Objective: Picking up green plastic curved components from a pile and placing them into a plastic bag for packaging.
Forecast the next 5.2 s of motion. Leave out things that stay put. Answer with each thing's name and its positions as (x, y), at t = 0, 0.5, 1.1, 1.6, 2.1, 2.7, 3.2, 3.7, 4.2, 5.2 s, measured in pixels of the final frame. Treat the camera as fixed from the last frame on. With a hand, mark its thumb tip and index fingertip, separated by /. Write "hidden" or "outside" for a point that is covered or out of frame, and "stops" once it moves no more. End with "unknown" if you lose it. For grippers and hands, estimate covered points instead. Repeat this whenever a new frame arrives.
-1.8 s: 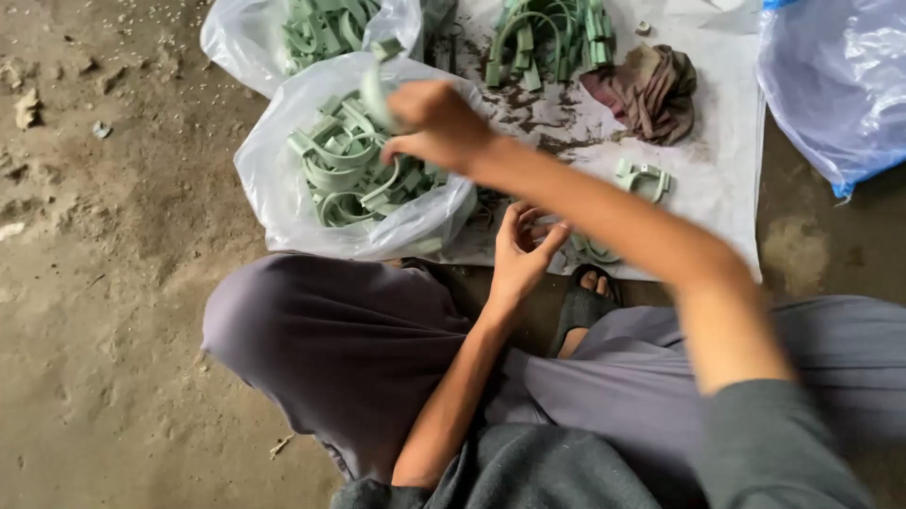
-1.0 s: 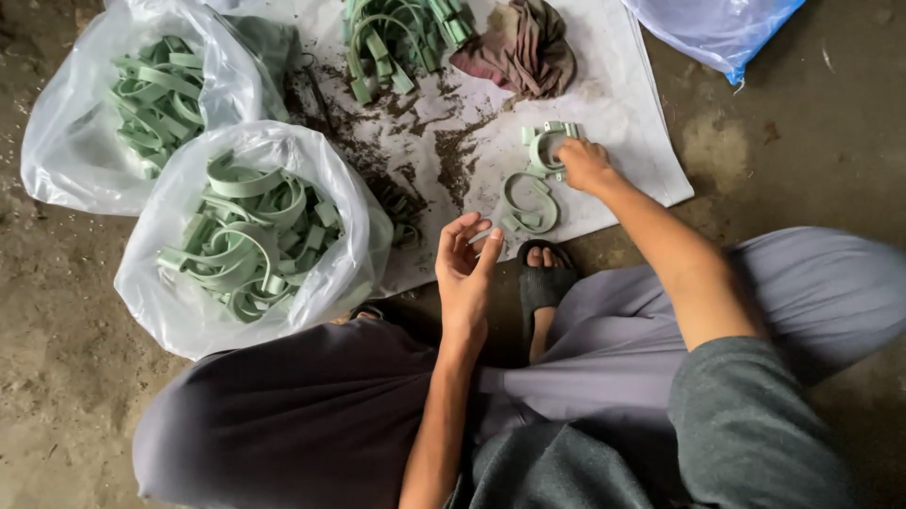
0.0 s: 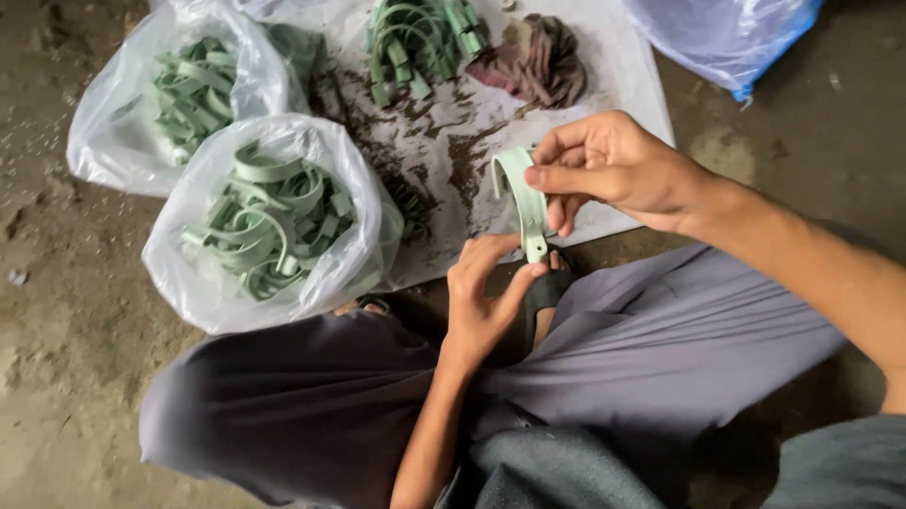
pale green curved plastic clamp: (525, 198) (514, 213) (316, 206) (258, 163) (258, 163) hidden hidden hidden hidden hidden
pale green curved plastic clamp: hidden hidden hidden (524, 167) (524, 167) (524, 167) (524, 167) (524, 167) (537, 162) (543, 167)
clear bag of green clamps: (269, 223) (269, 223) (269, 223) (269, 223) (286, 213) (235, 205) (256, 215) (268, 216) stops
left hand: (548, 268)/(533, 238) (522, 281)/(520, 260) (514, 246)/(490, 227) (519, 253)/(516, 246) (114, 313)/(42, 304) (67, 286)/(36, 267) (165, 312)/(81, 284) (221, 330)/(164, 261) (398, 343)/(367, 373) (532, 239)/(520, 218)
right hand: (529, 183)/(528, 188) (522, 207)/(529, 207) (387, 210)/(362, 224) (280, 233)/(260, 247) (330, 171)/(321, 162) (308, 100)/(275, 78) (326, 135)/(300, 115) (378, 145)/(351, 127) (535, 189)/(528, 178) (518, 141)/(508, 140)

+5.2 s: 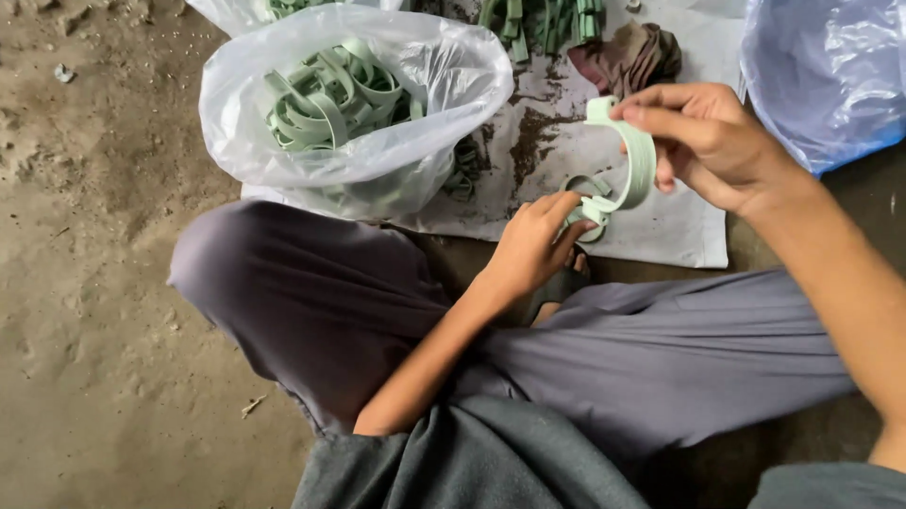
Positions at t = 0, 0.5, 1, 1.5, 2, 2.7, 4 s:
pale green curved plastic clamp: (637, 158) (654, 155) (605, 162) (350, 54) (317, 120) stops
pale green curved plastic clamp: hidden hidden hidden (567, 184) (567, 184) (589, 181) (621, 80)
left hand: (590, 225)/(586, 201) (561, 238)/(565, 214) (540, 243)/(553, 218) (527, 183)/(538, 183) (515, 175)/(522, 175) (568, 204)/(572, 205) (534, 180)/(544, 164)
right hand: (630, 123)/(616, 120) (657, 99)/(608, 89) (618, 123)/(602, 112) (392, 50)/(415, 70) (537, 112)/(562, 119) (582, 215)/(580, 212) (617, 184)/(626, 195)

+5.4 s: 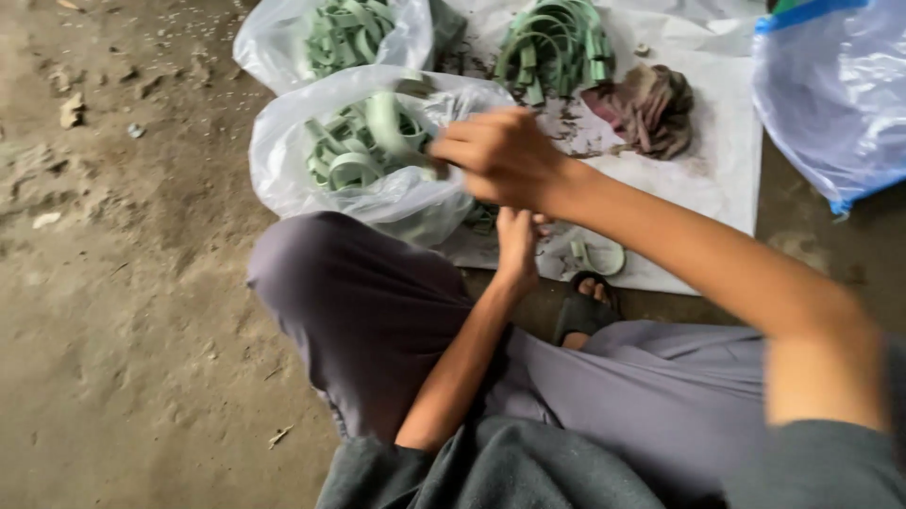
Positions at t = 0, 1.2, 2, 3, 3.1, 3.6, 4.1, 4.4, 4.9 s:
pale green curved plastic clamp: (603, 262) (603, 262) (604, 182) (478, 103) (386, 109) (375, 142) hidden hidden hidden
left hand: (534, 210)/(531, 193) (553, 210)/(554, 209) (592, 225)/(591, 201) (489, 194)/(499, 189) (499, 200)/(505, 199) (454, 205)/(459, 204) (412, 213)/(422, 222) (430, 217)/(420, 219) (444, 220)/(444, 223)
right hand: (467, 158)/(447, 163) (633, 248)/(626, 249) (592, 225)/(591, 215) (497, 145)/(512, 144) (438, 129)/(429, 131) (426, 104)/(416, 91) (505, 209)/(502, 192) (486, 228)/(480, 215) (495, 224)/(490, 196)

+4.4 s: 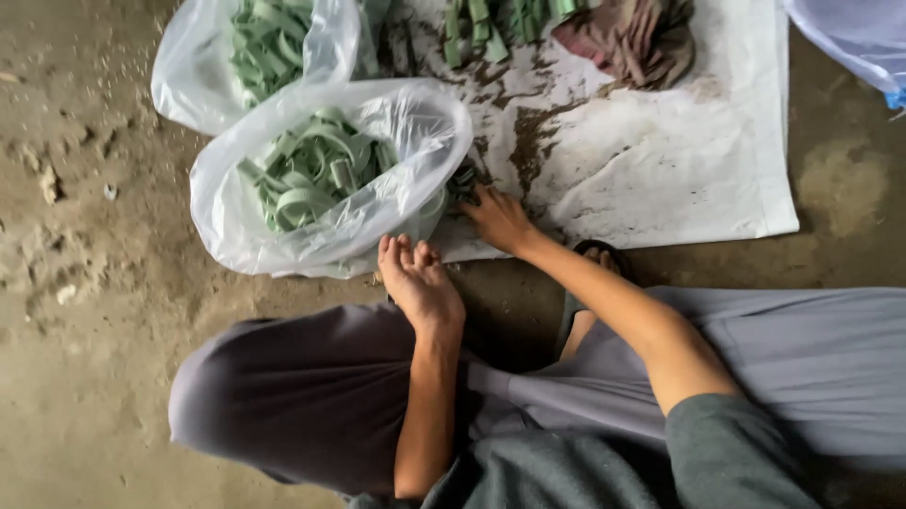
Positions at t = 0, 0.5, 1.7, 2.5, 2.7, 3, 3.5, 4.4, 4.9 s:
blue-trimmed translucent bag: (852, 40) (852, 40) outside (770, 153) (768, 155) (755, 170) outside (809, 147) (847, 76)
left hand: (392, 241)/(386, 240) (413, 234)/(417, 234) (467, 248)/(467, 233) (516, 246)/(516, 229) (509, 243)/(506, 227) (514, 242)/(511, 227) (536, 186)/(546, 175) outside (753, 98)/outside
right hand: (472, 216)/(462, 204) (481, 210)/(470, 181) outside (710, 275)/(729, 261) (770, 253)/(831, 257) (744, 276)/(758, 292) outside/(899, 280) (725, 347)/(760, 319) (783, 267)/(835, 254)

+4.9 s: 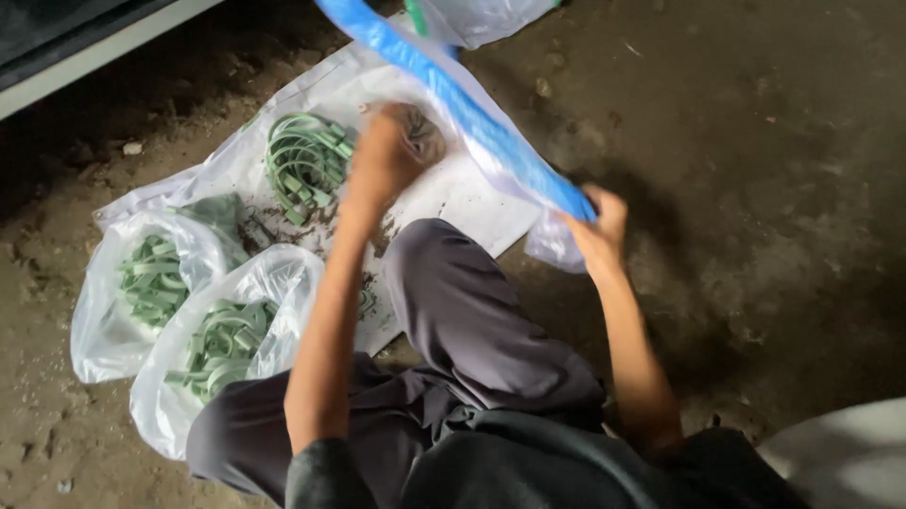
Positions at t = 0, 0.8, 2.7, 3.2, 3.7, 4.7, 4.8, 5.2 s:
blue-trimmed translucent bag: (474, 120) (467, 195) hidden hidden hidden (428, 142) (421, 141) (436, 157)
left hand: (447, 151)/(399, 114) (412, 199)/(417, 183) (442, 311)/(431, 293) (482, 347)/(475, 349) (481, 334)/(480, 328) (481, 339)/(472, 338) stops
right hand: (549, 213)/(569, 190) (528, 158)/(534, 169) unknown

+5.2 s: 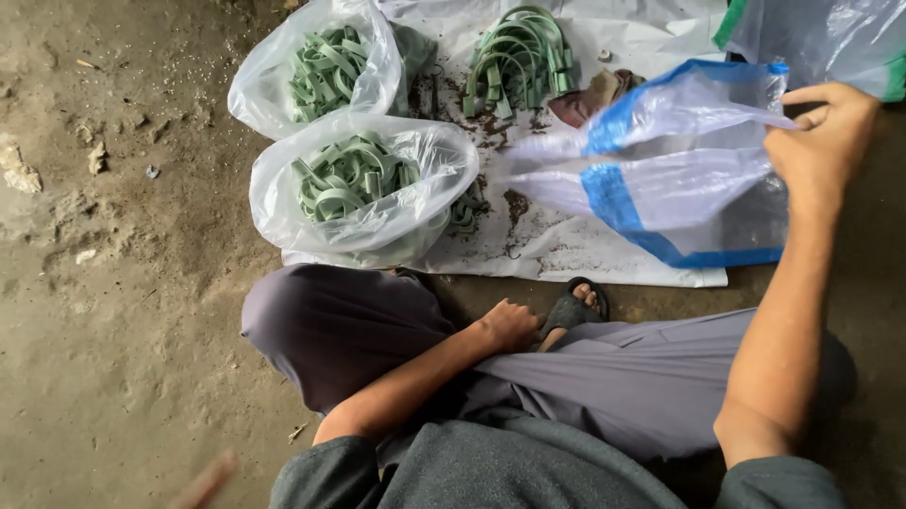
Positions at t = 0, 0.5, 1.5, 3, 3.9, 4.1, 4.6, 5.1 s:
blue-trimmed translucent bag: (665, 163) (672, 179) (684, 144) (718, 224) (665, 214) (675, 211) (644, 204) (661, 200)
pale green curved plastic clamp: hidden hidden (482, 63) (635, 229) hidden hidden (629, 196) (629, 196)
left hand: (537, 334)/(533, 326) (529, 139)/(523, 144) (480, 89)/(470, 100) (607, 235)/(607, 222) (647, 228)/(621, 186) (613, 273)/(625, 275) (451, 230)/(457, 232) (451, 215)/(429, 212)
right hand: (782, 129)/(781, 102) (793, 149)/(776, 122) (767, 160)/(754, 138) (725, 123)/(737, 129) (724, 140)/(732, 137) (757, 122)/(764, 115) (708, 109)/(722, 109) (745, 93)/(753, 97)

